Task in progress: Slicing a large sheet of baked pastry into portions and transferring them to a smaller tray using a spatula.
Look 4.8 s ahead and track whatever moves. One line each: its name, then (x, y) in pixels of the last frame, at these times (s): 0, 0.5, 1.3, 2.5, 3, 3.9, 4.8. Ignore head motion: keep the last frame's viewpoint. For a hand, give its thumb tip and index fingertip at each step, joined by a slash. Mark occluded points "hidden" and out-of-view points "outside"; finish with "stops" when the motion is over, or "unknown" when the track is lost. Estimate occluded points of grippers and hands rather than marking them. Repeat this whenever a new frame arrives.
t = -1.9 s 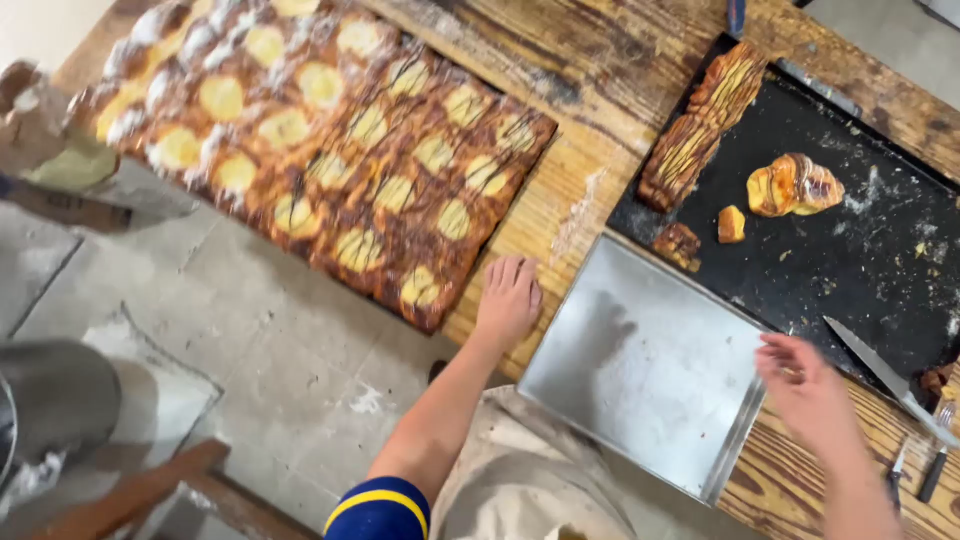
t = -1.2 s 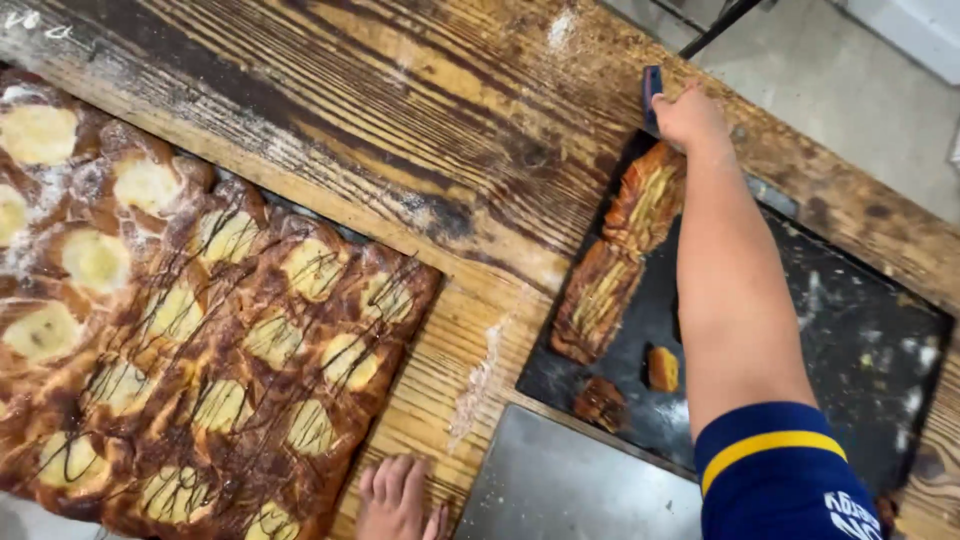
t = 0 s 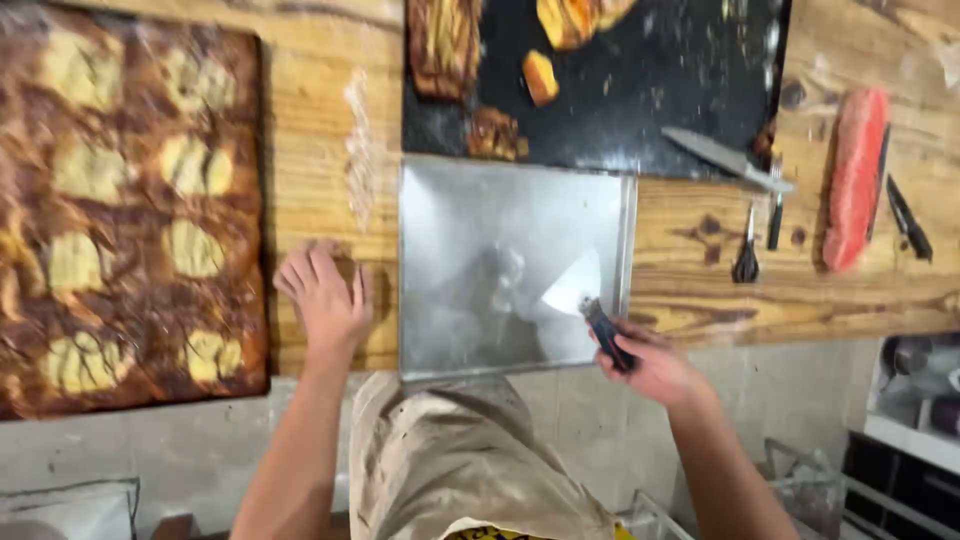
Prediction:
metal spatula with dark blue handle: (591, 310) (622, 362) (458, 379) (651, 233) (467, 220) (448, 248) (516, 291)
left hand: (365, 268)/(331, 243) (406, 272)/(375, 252) (409, 275)/(396, 237) (409, 270)/(402, 230) (415, 273)/(400, 234) (419, 273)/(408, 236) (416, 281)/(408, 237)
right hand: (611, 338)/(606, 321) (619, 362)/(642, 355) (448, 384)/(474, 370) (628, 241)/(652, 243) (460, 232)/(488, 219) (438, 259)/(468, 245) (506, 296)/(531, 286)

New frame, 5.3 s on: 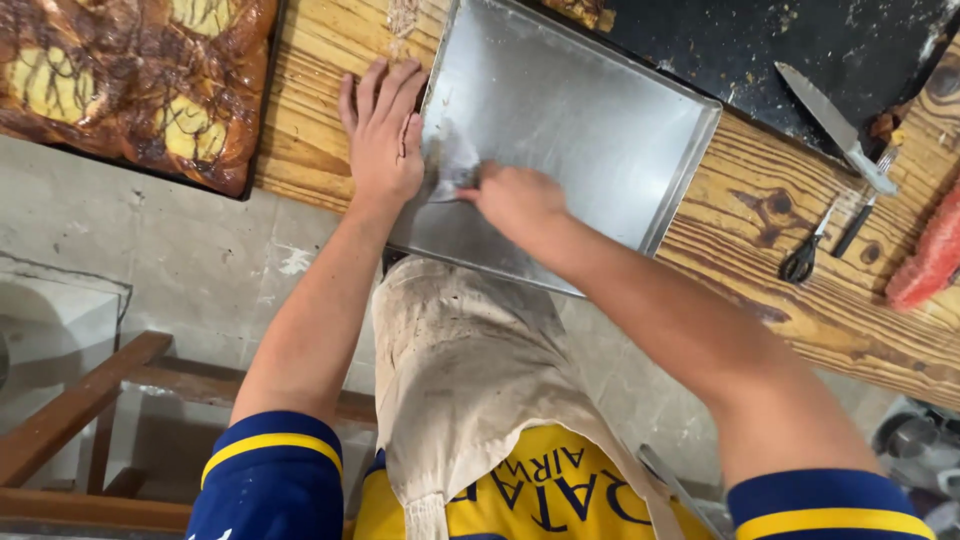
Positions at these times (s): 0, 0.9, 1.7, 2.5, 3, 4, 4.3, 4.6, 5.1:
metal spatula with dark blue handle: (463, 175) (477, 240) (616, 265) (509, 74) (480, 63) (476, 166) (477, 193) (451, 169) (459, 224)
left hand: (416, 116)/(428, 76) (413, 112)/(424, 75) (436, 107)/(440, 54) (430, 124)/(432, 68) (430, 124)/(426, 59) (357, 200)/(388, 160) (348, 205)/(386, 161) (348, 208)/(386, 166) (334, 214)/(375, 166)
right hand: (454, 195)/(495, 187) (469, 256)/(495, 255) (610, 266)/(610, 294) (504, 92)/(539, 90) (474, 81)/(515, 79) (470, 185)/(511, 177) (469, 215)/(510, 207) (440, 188)/(483, 181) (452, 248)/(490, 234)

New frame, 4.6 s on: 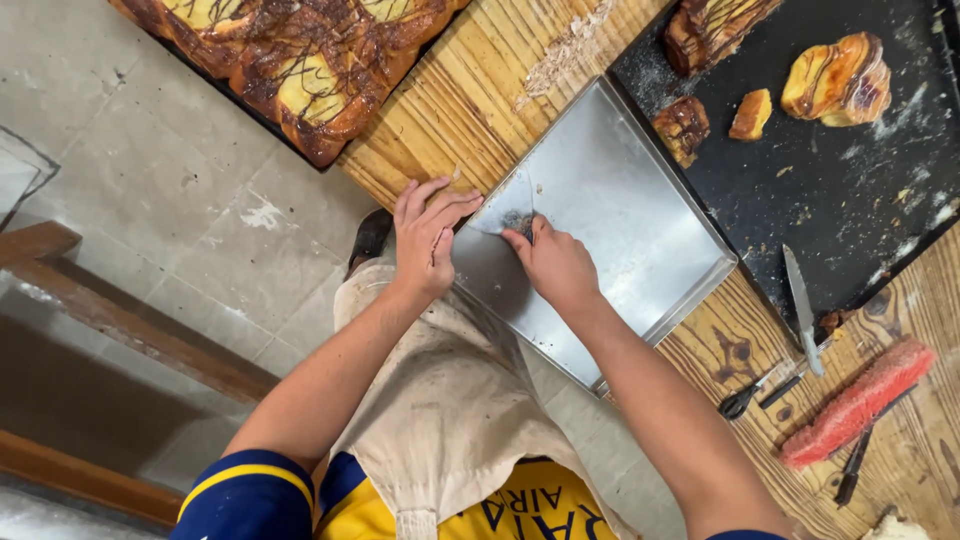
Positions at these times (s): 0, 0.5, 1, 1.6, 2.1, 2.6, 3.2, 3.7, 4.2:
metal spatula with dark blue handle: (519, 222) (504, 272) (500, 260) (774, 309) (595, 342) (528, 300) (487, 249) (591, 381) (703, 283)
left hand: (445, 232)/(483, 203) (427, 230)/(472, 199) (407, 233)/(428, 194) (435, 225)/(446, 199) (450, 216)/(467, 185) (472, 223)/(493, 196) (481, 220)/(500, 194) (509, 242)/(521, 190) (516, 245)/(520, 186)
right hand: (505, 235)/(540, 243) (492, 292)/(525, 291) (496, 282)/(516, 285) (774, 313)/(739, 329) (591, 353)/(599, 356) (525, 310)/(540, 312) (479, 274)/(489, 274) (585, 387)/(585, 408) (685, 287)/(676, 314)

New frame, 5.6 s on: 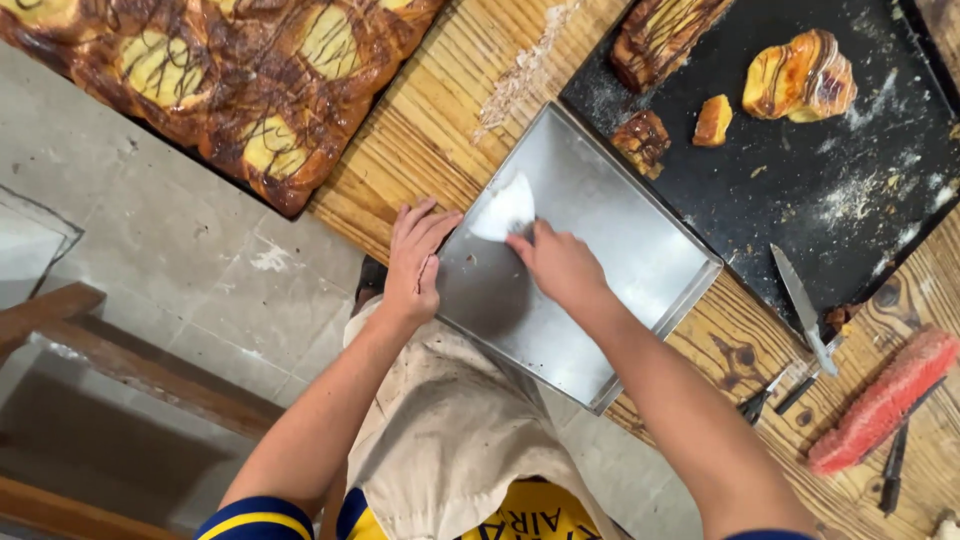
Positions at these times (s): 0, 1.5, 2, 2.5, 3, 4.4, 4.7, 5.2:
metal spatula with dark blue handle: (518, 224) (482, 270) (788, 290) (707, 362) (863, 408) (624, 383) (562, 394) (309, 292)
left hand: (430, 261)/(462, 218) (365, 264)/(398, 225) unknown
right hand: (509, 240)/(540, 246) (473, 287)/(499, 284) (790, 279)/(750, 294) (692, 361)/(688, 368) (826, 411)/(806, 401) (602, 387)/(601, 398) (543, 402)/(549, 393) (305, 322)/(324, 289)

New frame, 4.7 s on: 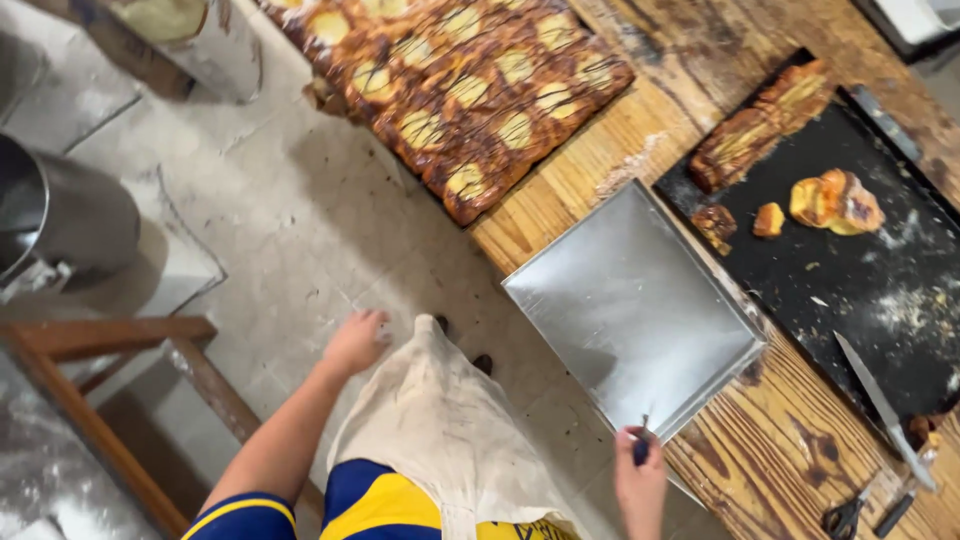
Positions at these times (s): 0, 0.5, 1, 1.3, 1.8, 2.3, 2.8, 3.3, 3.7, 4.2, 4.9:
metal spatula with dark blue handle: (643, 435) (468, 279) (431, 217) (434, 215) (424, 218) (445, 213) (444, 220) (462, 209) (471, 194) (483, 171) hidden
chocolate-drizzled pastry strip with four custard spots: (540, 123) (540, 123) (540, 123) (540, 123) (540, 123) (540, 123) (540, 123) (542, 118) (548, 133) (540, 82) (539, 107)
left hand: (389, 343)/(387, 319) (307, 264)/(313, 249) (401, 166)/(407, 154) (414, 173)/(434, 145) (430, 175)/(456, 150) (428, 174)/(459, 133) (437, 166)/(458, 126) (441, 157)/(456, 109) (433, 158)/(464, 102) (440, 136)/(501, 81) (420, 157)/(413, 150)
right hand: (625, 438)/(630, 436) (463, 295)/(476, 282) (423, 225)/(440, 230) (425, 221)/(443, 230) (413, 228)/(438, 231) (427, 227)/(451, 229) (424, 228)/(439, 236) (451, 191)/(485, 195) (460, 225)/(505, 213) (464, 157)/(508, 147) (482, 200)/(500, 194)

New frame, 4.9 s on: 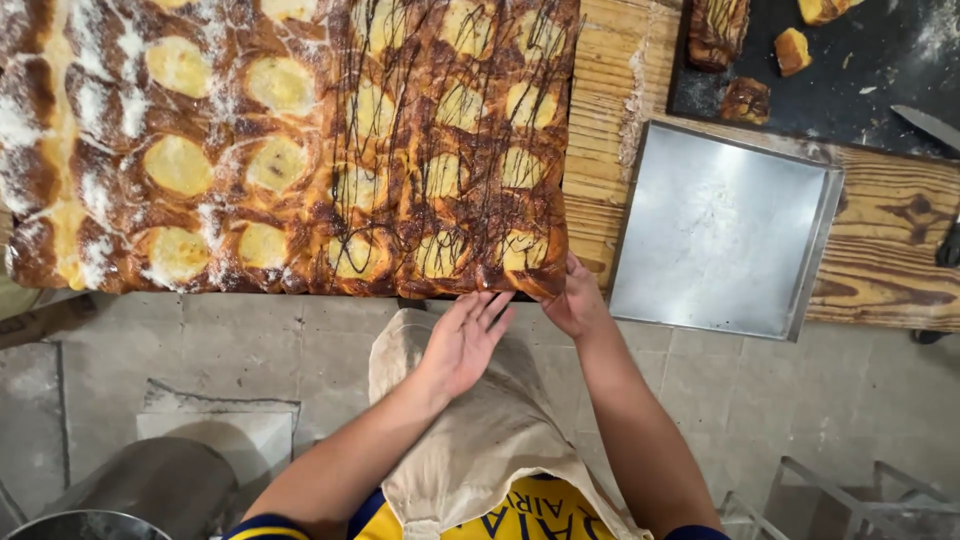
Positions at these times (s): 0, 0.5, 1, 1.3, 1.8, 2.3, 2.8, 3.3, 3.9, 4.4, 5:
metal spatula with dark blue handle: hidden hidden hidden hidden hidden hidden hidden (510, 155) (503, 159) (590, 215) (576, 239)
chocolate-drizzled pastry strip with four custard spots: (528, 138) (529, 137) (532, 132) (535, 133) (535, 129) (535, 117) (539, 101) (542, 114) (541, 113) (533, 117) (537, 127)
left hand: (478, 297)/(473, 303) (521, 287)/(524, 277) (498, 260)/(498, 244) (506, 247)/(513, 225) (493, 220)/(510, 210) (494, 210)/(517, 196) (526, 201)/(524, 182) (523, 221)/(532, 203) (495, 164)/(521, 172) (531, 251)/(505, 248) (562, 153)/(563, 136)
right hand: (542, 265)/(544, 238) (567, 251)/(561, 224) (564, 259)/(561, 222) (590, 253)/(582, 219) (558, 223)/(553, 203) (560, 177)/(541, 175) (551, 192)/(534, 188) (582, 239)/(566, 230) (557, 214)/(545, 201) (571, 242)/(574, 201) (554, 249)/(566, 214)

